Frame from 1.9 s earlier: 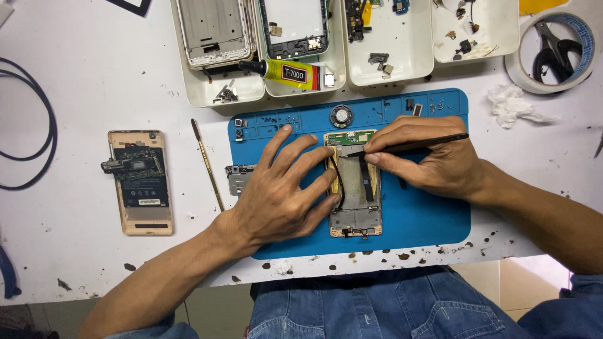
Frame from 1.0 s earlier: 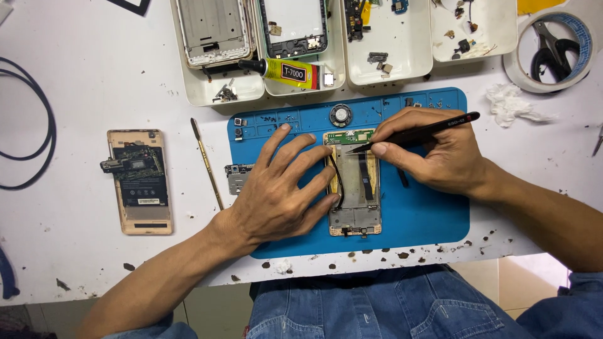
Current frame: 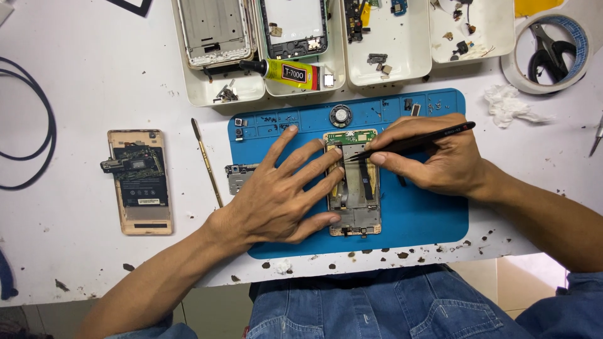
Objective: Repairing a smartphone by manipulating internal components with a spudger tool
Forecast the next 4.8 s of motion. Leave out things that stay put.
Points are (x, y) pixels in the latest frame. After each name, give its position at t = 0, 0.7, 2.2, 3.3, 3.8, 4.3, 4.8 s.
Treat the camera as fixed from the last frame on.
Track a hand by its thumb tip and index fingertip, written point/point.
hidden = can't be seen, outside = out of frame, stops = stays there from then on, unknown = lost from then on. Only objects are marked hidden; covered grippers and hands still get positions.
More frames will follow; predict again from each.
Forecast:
left hand: (342, 220)/(341, 172) (340, 224)/(344, 175) (338, 230)/(348, 177) stops

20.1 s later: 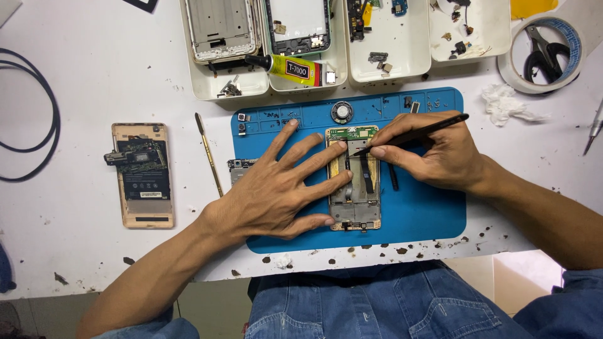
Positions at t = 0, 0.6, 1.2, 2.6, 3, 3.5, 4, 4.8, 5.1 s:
right hand: (373, 153)/(373, 143) (373, 155)/(372, 144) (374, 154)/(373, 143) (374, 152)/(373, 142) (374, 153)/(372, 142) (372, 157)/(372, 145) (374, 156)/(373, 144) (382, 155)/(379, 143) (386, 154)/(381, 142)

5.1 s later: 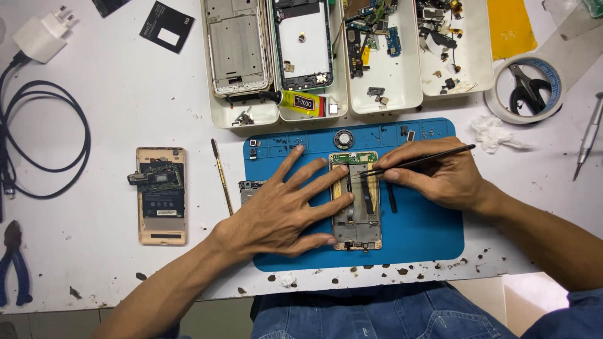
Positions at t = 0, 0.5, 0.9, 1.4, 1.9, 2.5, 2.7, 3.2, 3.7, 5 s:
black tweezers: (418, 159) (411, 172) (407, 175) (409, 169) (409, 168) (408, 173) (409, 171) (408, 171) (408, 182) (409, 178)
right hand: (385, 178)/(380, 166) (378, 188)/(375, 176) (375, 189)/(372, 177) (378, 186)/(373, 172) (378, 185)/(374, 171) (377, 188)/(372, 175) (378, 187)/(374, 173) (376, 187)/(373, 174) stops

